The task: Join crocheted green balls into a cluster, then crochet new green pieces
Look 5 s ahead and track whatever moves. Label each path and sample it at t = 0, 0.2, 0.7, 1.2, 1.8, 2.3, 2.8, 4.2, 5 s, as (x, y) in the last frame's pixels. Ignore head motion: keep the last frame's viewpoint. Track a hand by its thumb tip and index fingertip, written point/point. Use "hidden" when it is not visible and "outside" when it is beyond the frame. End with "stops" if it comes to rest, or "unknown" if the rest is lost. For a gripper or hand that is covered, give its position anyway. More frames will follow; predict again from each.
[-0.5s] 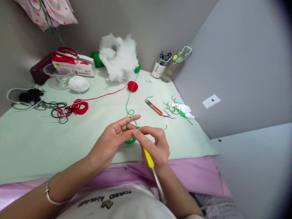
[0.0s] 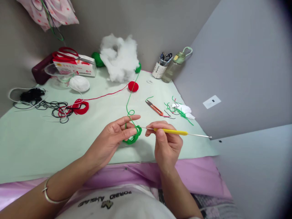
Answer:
left hand: (139, 127)/(140, 116) (140, 128)/(142, 118) (139, 130)/(140, 117) (138, 128)/(140, 118) (137, 129)/(141, 124) (138, 129)/(142, 120) (139, 127)/(140, 117) (139, 128)/(141, 118) (134, 129)/(141, 121)
right hand: (158, 129)/(153, 127) (159, 129)/(153, 127) (158, 130)/(150, 129) (156, 132)/(150, 130) (165, 127)/(160, 126) (156, 131)/(149, 130) (156, 130)/(149, 129) (157, 128)/(150, 127) (159, 126)/(153, 126)

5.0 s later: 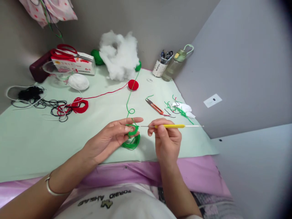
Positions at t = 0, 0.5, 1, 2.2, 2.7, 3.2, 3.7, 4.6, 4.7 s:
yellow crochet hook: (172, 127) (167, 131) (169, 125) (153, 160) (163, 150) (171, 128) (175, 129) (172, 136) (170, 127)
left hand: (135, 127)/(141, 120) (140, 131)/(143, 119) (138, 129)/(140, 120) (139, 126)/(143, 118) stops
right hand: (159, 124)/(153, 125) (151, 128)/(145, 127) (156, 127)/(149, 128) (141, 140)/(137, 134) (146, 136)/(139, 132) (158, 128)/(151, 130) (160, 128)/(154, 126) (154, 132)/(147, 129) (155, 129)/(147, 127)

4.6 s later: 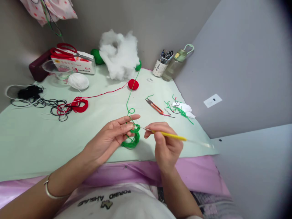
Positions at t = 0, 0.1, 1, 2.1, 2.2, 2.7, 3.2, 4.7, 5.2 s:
yellow crochet hook: (172, 136) (170, 127) (171, 128) (174, 126) (166, 130) (145, 160) (168, 127) (167, 143) (167, 128)
right hand: (154, 132)/(147, 129) (155, 129)/(147, 127) (157, 130)/(149, 129) (162, 125)/(155, 126) (155, 127)/(148, 127) (140, 139)/(131, 136) (154, 127)/(148, 126) (149, 135)/(141, 133) (152, 129)/(144, 127)

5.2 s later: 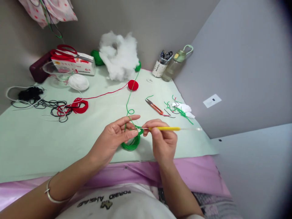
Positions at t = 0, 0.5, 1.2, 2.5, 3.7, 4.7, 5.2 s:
yellow crochet hook: (166, 128) (168, 127) (168, 137) (157, 154) (169, 126) (166, 121) (170, 126)
left hand: (139, 128)/(139, 116) (138, 127)/(140, 117) (137, 126)/(140, 118) (138, 128)/(142, 120) stops
right hand: (151, 130)/(144, 128) (156, 125)/(150, 125) (150, 132)/(143, 128) (145, 136)/(138, 132) (159, 125)/(153, 125) (160, 121)/(153, 125) (158, 127)/(150, 127)

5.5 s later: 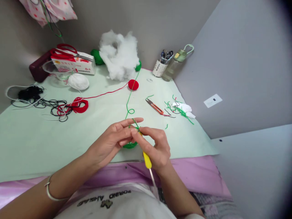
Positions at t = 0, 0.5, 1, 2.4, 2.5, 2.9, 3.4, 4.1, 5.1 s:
yellow crochet hook: (147, 159) (149, 155) (169, 126) (170, 126) (165, 129) (168, 129) (172, 131) (154, 164) (169, 132)
green crochet piece with yarn coil: (130, 143) (131, 142) (134, 138) (132, 138) (134, 138) (131, 139) stops
left hand: (138, 127)/(142, 119) (140, 128)/(141, 116) (140, 130)/(144, 122) (137, 128)/(141, 120) (139, 130)/(143, 121) (139, 129)/(139, 118) (138, 129)/(138, 118) (134, 126)/(135, 120) (139, 131)/(138, 112)
right hand: (141, 139)/(132, 136) (142, 134)/(136, 131) (155, 126)/(148, 127) (159, 125)/(153, 125) (154, 126)/(148, 126) (155, 127)/(149, 127) (157, 129)/(150, 128) (139, 141)/(131, 136) (155, 131)/(149, 130)

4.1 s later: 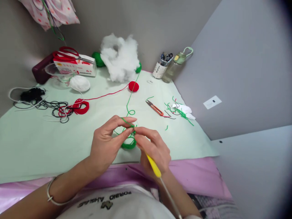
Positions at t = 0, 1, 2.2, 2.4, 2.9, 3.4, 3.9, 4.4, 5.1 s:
yellow crochet hook: (154, 165) (169, 133) (170, 129) (152, 146) (155, 127) (133, 135) (129, 132) (127, 131) (127, 134)
green crochet piece with yarn coil: (130, 141) (130, 141) (129, 140) (130, 143) (130, 141) (123, 138) (121, 138) (122, 136) (123, 135)
orange thread snips: (155, 108) (155, 108) (155, 108) (155, 108) (155, 108) (151, 104) (142, 109) (133, 111) (130, 114)
left hand: (135, 128)/(136, 122) (139, 132)/(138, 114) (137, 126)/(138, 115) (139, 127)/(139, 115) (136, 124)/(136, 120) (124, 113)/(126, 102) (128, 116)/(132, 98) (127, 115)/(132, 97) (129, 120)/(133, 103)
right hand: (139, 142)/(131, 137) (155, 132)/(149, 132) (152, 129)/(146, 126) (143, 131)/(139, 126) (142, 126)/(137, 124) (155, 108)/(154, 108) (142, 105)/(136, 111) (130, 107)/(132, 119) (126, 112)/(133, 120)

